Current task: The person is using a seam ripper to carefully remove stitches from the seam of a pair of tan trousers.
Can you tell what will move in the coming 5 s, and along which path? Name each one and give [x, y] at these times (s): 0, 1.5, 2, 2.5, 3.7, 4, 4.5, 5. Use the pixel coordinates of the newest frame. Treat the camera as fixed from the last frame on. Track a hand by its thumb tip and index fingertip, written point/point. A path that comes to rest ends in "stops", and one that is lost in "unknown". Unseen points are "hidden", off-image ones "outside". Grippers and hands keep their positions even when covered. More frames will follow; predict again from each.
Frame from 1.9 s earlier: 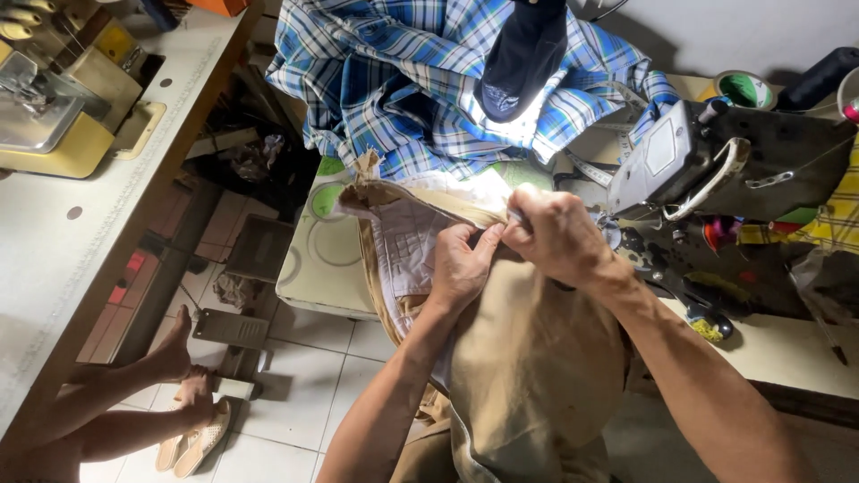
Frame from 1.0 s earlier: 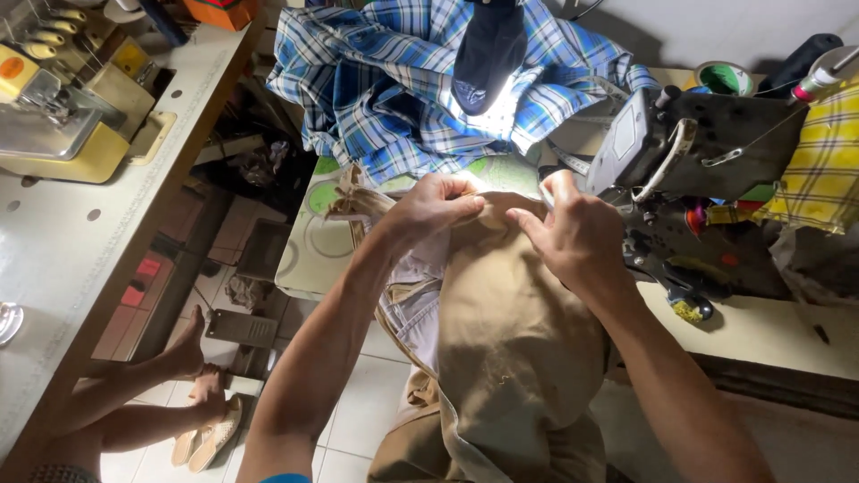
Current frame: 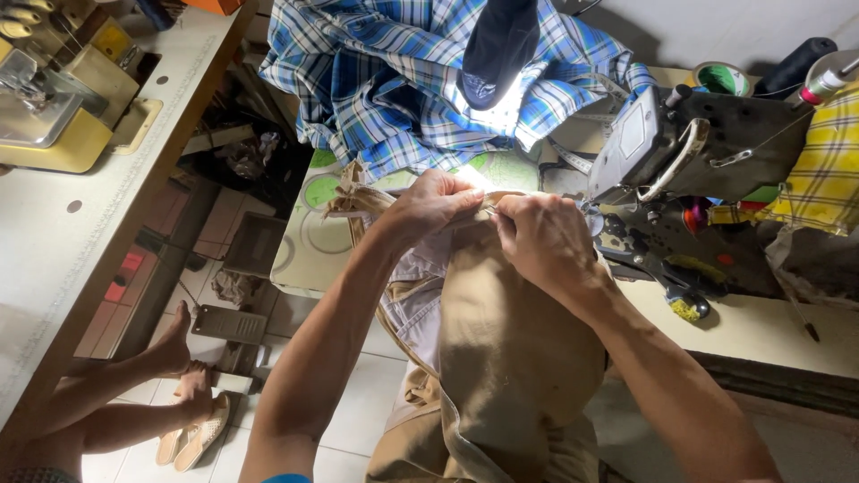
tan trousers: [494, 322] [494, 315] [490, 290] [490, 290] [490, 290] [490, 290] [490, 290] [488, 301]
large black scissors with yellow-wrapped handles: [675, 286] [675, 286] [675, 286] [643, 265] [683, 329] [618, 318] [545, 253] [537, 250]
small thread snips with black ring handle: [498, 213] [574, 244] [686, 229] hidden hidden hidden hidden hidden
left hand: [475, 203]/[483, 209] [469, 166]/[470, 158] unknown
right hand: [500, 217]/[503, 229] [542, 245]/[559, 244] [683, 239]/[681, 233] [633, 279]/[638, 251] [674, 310]/[667, 316] [590, 306]/[589, 312] [491, 220]/[508, 232] [475, 209]/[491, 230]

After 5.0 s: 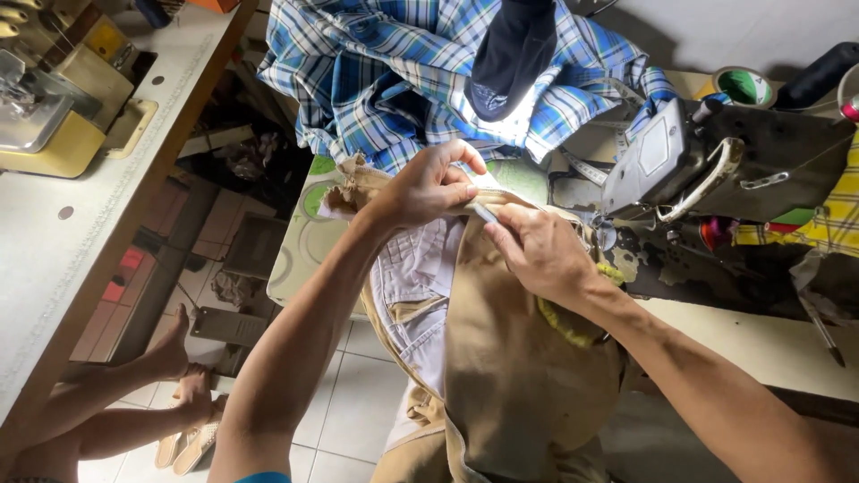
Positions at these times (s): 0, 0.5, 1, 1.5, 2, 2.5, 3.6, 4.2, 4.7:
large black scissors with yellow-wrapped handles: [548, 275] [733, 334] [706, 310] stops
small thread snips with black ring handle: hidden hidden hidden hidden [718, 334] [534, 230] [516, 219] stops
left hand: [472, 193]/[484, 176] [428, 158]/[419, 186] [450, 183]/[450, 220] [469, 201]/[474, 208] [470, 184]/[486, 200] [486, 198]/[478, 203] [482, 198]/[477, 203] [485, 196]/[480, 205] [483, 200]/[482, 209]
right hand: [481, 225]/[497, 247] [663, 286]/[643, 262] [713, 278]/[708, 263] [724, 268]/[716, 260] [664, 331]/[713, 325] [525, 233]/[520, 221] [501, 206]/[501, 212] [503, 209]/[500, 216] [501, 209]/[500, 219]

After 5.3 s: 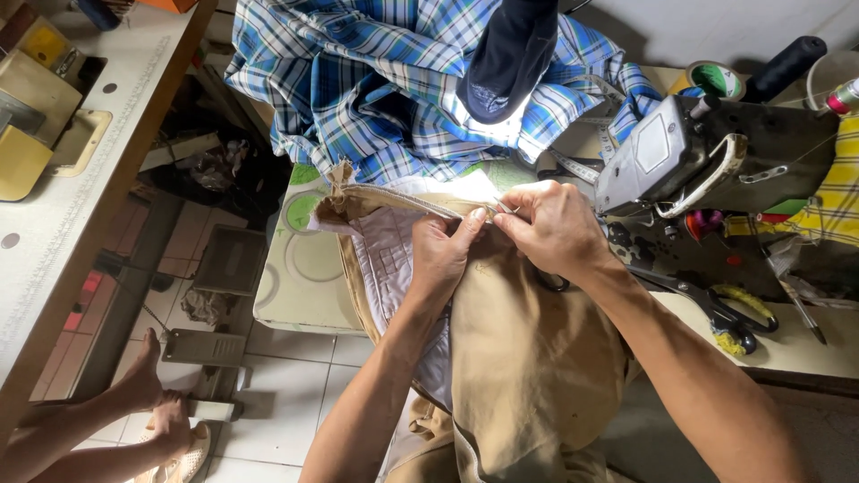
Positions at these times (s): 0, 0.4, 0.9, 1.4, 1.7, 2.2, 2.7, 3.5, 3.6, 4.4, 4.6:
small thread snips with black ring handle: [518, 225] [515, 229] [523, 251] [513, 259] [501, 247] [525, 268] [510, 263] [535, 248] [528, 259] [513, 265] [520, 273]
left hand: [486, 204]/[484, 211] [483, 204]/[484, 215] [478, 207]/[478, 217] [479, 208]/[481, 218] [486, 215]/[487, 218] [479, 213]/[489, 225] [476, 217]/[490, 224] [484, 211]/[496, 224] [484, 207]/[491, 219] stops
right hand: [504, 215]/[502, 223] [502, 210]/[496, 217] [497, 205]/[495, 224] [490, 222]/[479, 230] [484, 226]/[484, 239] [505, 230]/[500, 243] [488, 221]/[478, 236] [512, 195]/[503, 227] [508, 218]/[504, 234] [494, 222]/[486, 243] [494, 226]/[488, 259]

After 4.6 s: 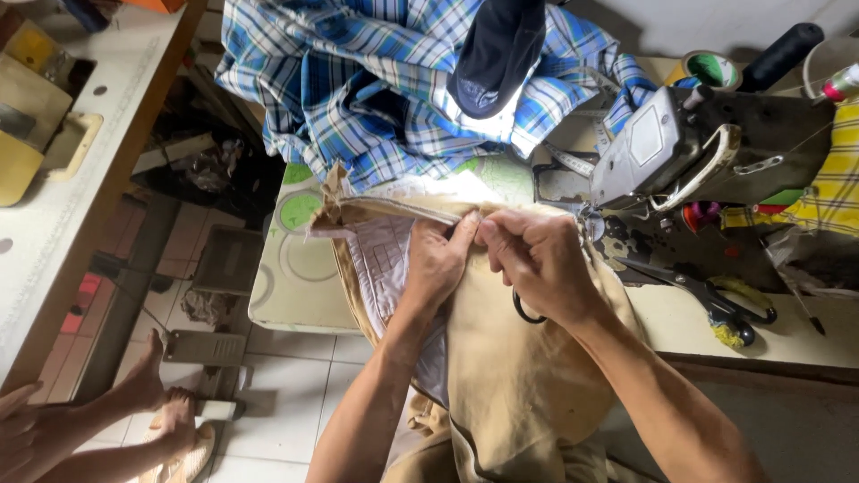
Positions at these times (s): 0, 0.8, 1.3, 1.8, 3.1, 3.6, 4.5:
small thread snips with black ring handle: [513, 268] [506, 230] [503, 226] [523, 213] [512, 217] [503, 223] [526, 243]
right hand: [485, 221]/[481, 255] [498, 217]/[499, 231] [497, 216]/[496, 226] [510, 195]/[505, 205] [502, 207]/[500, 218] [497, 217]/[494, 225] [504, 193]/[494, 212]

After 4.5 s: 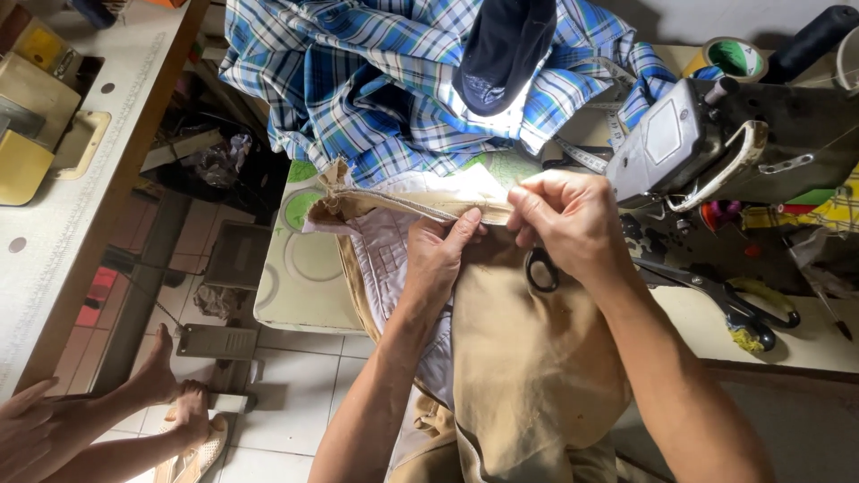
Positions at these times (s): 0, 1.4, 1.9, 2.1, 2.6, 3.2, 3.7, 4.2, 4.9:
tan trousers: [501, 330] [504, 339] [511, 349] stops
small thread snips with black ring handle: [533, 241] [563, 292] [523, 226] [520, 230] [510, 224] [514, 227] [507, 224] [509, 226] [499, 225]
left hand: [479, 207]/[480, 220] [452, 204]/[470, 189] [486, 205]/[488, 225] [491, 205]/[494, 225] [478, 205]/[480, 225] [478, 207]/[477, 225] [471, 209]/[473, 224] [474, 208]/[475, 224] [479, 211]/[479, 227]
right hand: [511, 189]/[500, 209] [521, 258]/[517, 264] [522, 225]/[522, 232] [509, 227]/[505, 231] [506, 225]/[503, 229] [510, 226]/[505, 231] [504, 224]/[500, 229] [504, 226]/[499, 233] [492, 227]/[501, 227]

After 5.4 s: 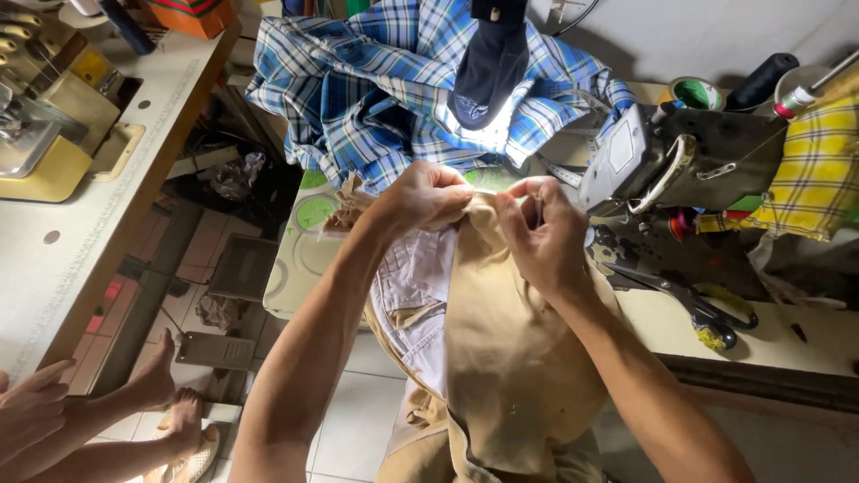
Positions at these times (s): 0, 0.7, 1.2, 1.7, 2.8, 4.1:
small thread snips with black ring handle: [532, 215] [523, 267] [511, 269] [502, 259] [514, 241] [548, 298]
left hand: [472, 197]/[476, 204] [479, 210]/[482, 200] [482, 208]/[484, 198] [479, 210]/[480, 198] [447, 221]/[480, 269] [460, 192]/[455, 198]
right hand: [502, 199]/[509, 199] [498, 229]/[493, 239] [493, 247]/[488, 255] [487, 232]/[480, 246] [506, 225]/[507, 230] [520, 304]/[535, 270]

